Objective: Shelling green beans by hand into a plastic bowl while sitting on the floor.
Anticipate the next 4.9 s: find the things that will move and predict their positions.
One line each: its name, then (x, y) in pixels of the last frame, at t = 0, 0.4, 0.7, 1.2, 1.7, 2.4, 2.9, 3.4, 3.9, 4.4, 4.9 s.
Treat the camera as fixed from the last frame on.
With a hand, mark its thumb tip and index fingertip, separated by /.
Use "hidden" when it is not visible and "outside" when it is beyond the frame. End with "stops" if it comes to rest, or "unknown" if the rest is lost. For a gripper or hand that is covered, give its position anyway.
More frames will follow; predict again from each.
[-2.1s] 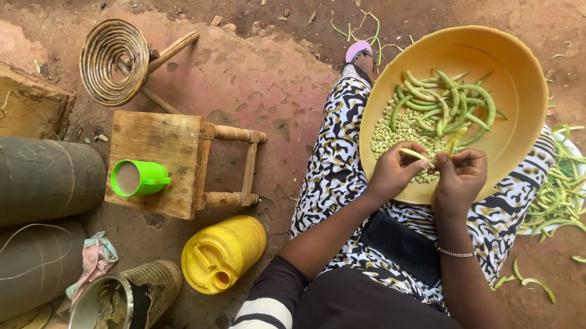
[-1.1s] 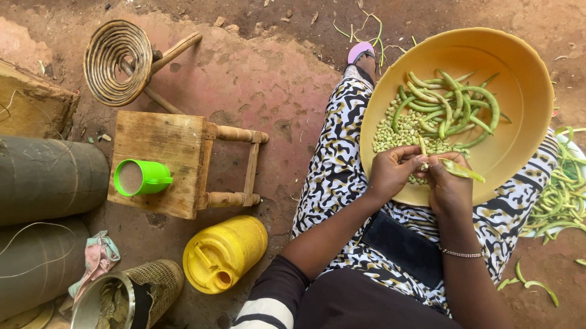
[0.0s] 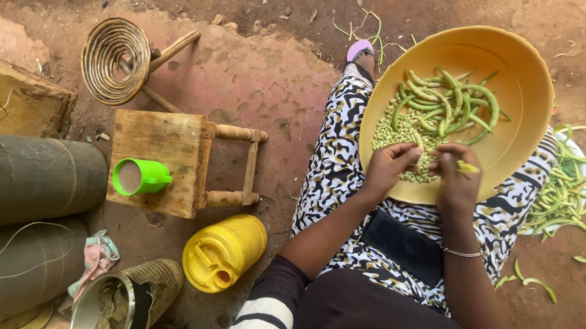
pale yellow-green bean pod: (444, 162) (438, 157) (440, 157) (443, 158) (448, 162) (449, 158) (450, 157) (461, 160) (457, 154) (458, 157) (453, 156)
left hand: (419, 153)/(419, 147) (424, 159)/(424, 151) (426, 159)/(429, 157) (427, 167)/(430, 167) (427, 169)/(431, 173) (424, 164)/(426, 171) (425, 163)/(427, 171) (431, 163)/(432, 161) (431, 160)/(431, 161) (436, 167)/(434, 167) (428, 162)/(430, 165)
right hand: (446, 154)/(444, 148) (429, 156)/(428, 150) (432, 154)/(434, 147) (437, 153)/(433, 151) (444, 153)/(438, 158) (441, 154)/(435, 152) (442, 154)/(435, 145) (449, 153)/(446, 146) (456, 151)/(443, 150) (445, 154)/(438, 146) (436, 157)/(434, 146)

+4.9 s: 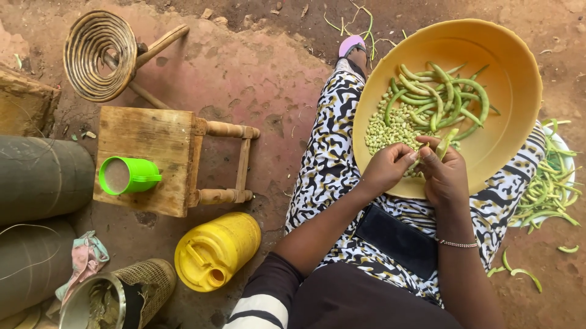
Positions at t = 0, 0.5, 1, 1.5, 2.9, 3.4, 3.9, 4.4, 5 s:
pale yellow-green bean pod: (438, 149) (434, 149) (430, 149) (440, 144) (431, 145) (430, 142) (421, 147) (426, 150) (447, 138)
left hand: (414, 155)/(415, 158) (409, 151)/(411, 156) (410, 147)/(413, 154) (420, 155)/(415, 151) (418, 153)/(418, 150) (417, 151)/(416, 147) (422, 161)/(421, 162) (416, 156)/(418, 159) (411, 146)/(411, 147)
right hand: (422, 150)/(420, 140) (416, 153)/(416, 144) (416, 152)/(418, 143) (436, 143)/(426, 141) (442, 150)/(432, 137) (440, 146)/(441, 133) (420, 152)/(422, 146) (423, 155)/(427, 146) (450, 147)/(440, 130)

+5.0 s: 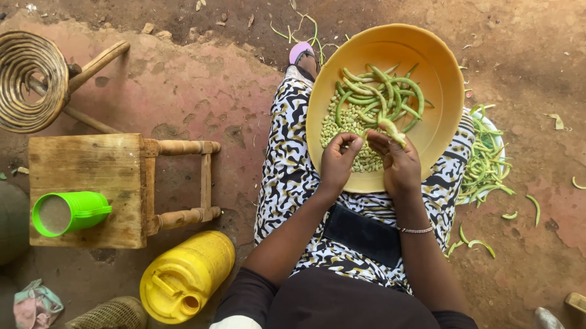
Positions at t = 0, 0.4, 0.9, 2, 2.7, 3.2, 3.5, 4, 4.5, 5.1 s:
pale yellow-green bean pod: (390, 130) (370, 140) (482, 190) hidden hidden hidden hidden hidden hidden hidden
green bean pod: hidden hidden hidden hidden hidden (375, 105) (358, 124) (348, 113) (384, 129) (387, 130)
left hand: (360, 141)/(360, 142) (368, 146)/(363, 142) (372, 164)/(372, 161) (355, 127)/(352, 111) (364, 121)/(357, 104) (369, 121)/(367, 104) (360, 124)/(370, 123) (357, 124)/(366, 136) (379, 138)/(381, 143) (380, 137)/(381, 131)
right hand: (394, 138)/(383, 123) (374, 145)/(366, 137) (491, 181)/(494, 181) (351, 191)/(346, 183) (414, 94)/(417, 76) (395, 108)/(389, 118) (371, 131)/(366, 139) (388, 129)/(382, 135) (387, 124)/(381, 118) (397, 115)/(389, 128)

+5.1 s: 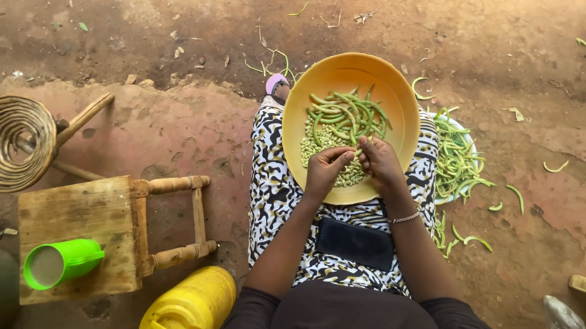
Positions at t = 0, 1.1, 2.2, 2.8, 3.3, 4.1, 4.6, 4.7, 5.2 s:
left hand: (352, 155)/(353, 150) (349, 154)/(347, 155) (354, 154)/(356, 153) (349, 151)/(349, 153) (347, 150)/(346, 159) (344, 160)/(334, 169) (342, 150)/(342, 162) (347, 150)/(350, 152) (351, 154)/(351, 159)
right hand: (364, 135)/(360, 148) (357, 144)/(354, 144) (365, 139)/(358, 147) (364, 146)/(355, 146) (358, 142)/(352, 145) (356, 152)/(350, 158) (356, 143)/(350, 150) (358, 138)/(353, 146) (357, 137)/(360, 148)

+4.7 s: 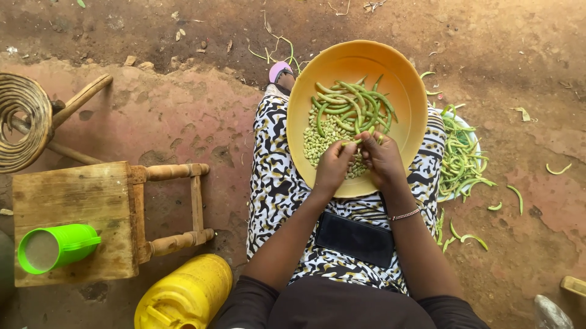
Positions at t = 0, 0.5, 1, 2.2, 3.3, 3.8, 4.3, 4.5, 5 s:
green bean pod: (364, 141) (365, 144) (364, 146) (360, 146) (360, 147) (353, 148) (368, 140) (364, 141) (358, 151)
right hand: (364, 133)/(357, 141) (363, 132)/(366, 144) (366, 136)/(369, 146) (355, 141)/(358, 142) (362, 139)/(351, 134) (354, 146)/(346, 132) (369, 138)/(366, 128) (367, 138)/(364, 132) (360, 143)/(354, 138)

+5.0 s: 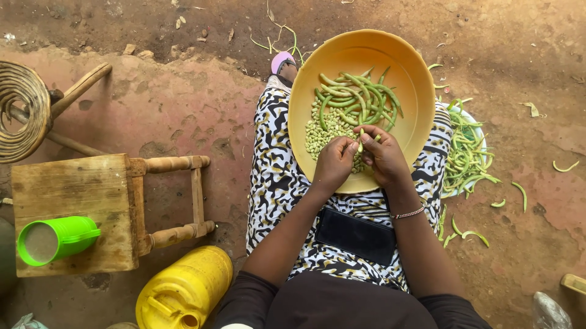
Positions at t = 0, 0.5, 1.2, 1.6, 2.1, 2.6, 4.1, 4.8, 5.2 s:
left hand: (354, 142)/(358, 150) (353, 143)/(355, 150) (358, 144)/(363, 154) (355, 147)/(356, 151) (352, 142)/(356, 146) (347, 139)/(352, 148) (346, 133)/(344, 145) (349, 139)/(339, 150) (356, 140)/(346, 151)
right hand: (363, 136)/(357, 130) (361, 138)/(361, 133) (366, 131)/(363, 130) (362, 135)/(359, 134) (361, 135)/(358, 134) (355, 138)/(347, 132) (352, 142)/(349, 141) (353, 142)/(353, 135) (357, 142)/(354, 138)

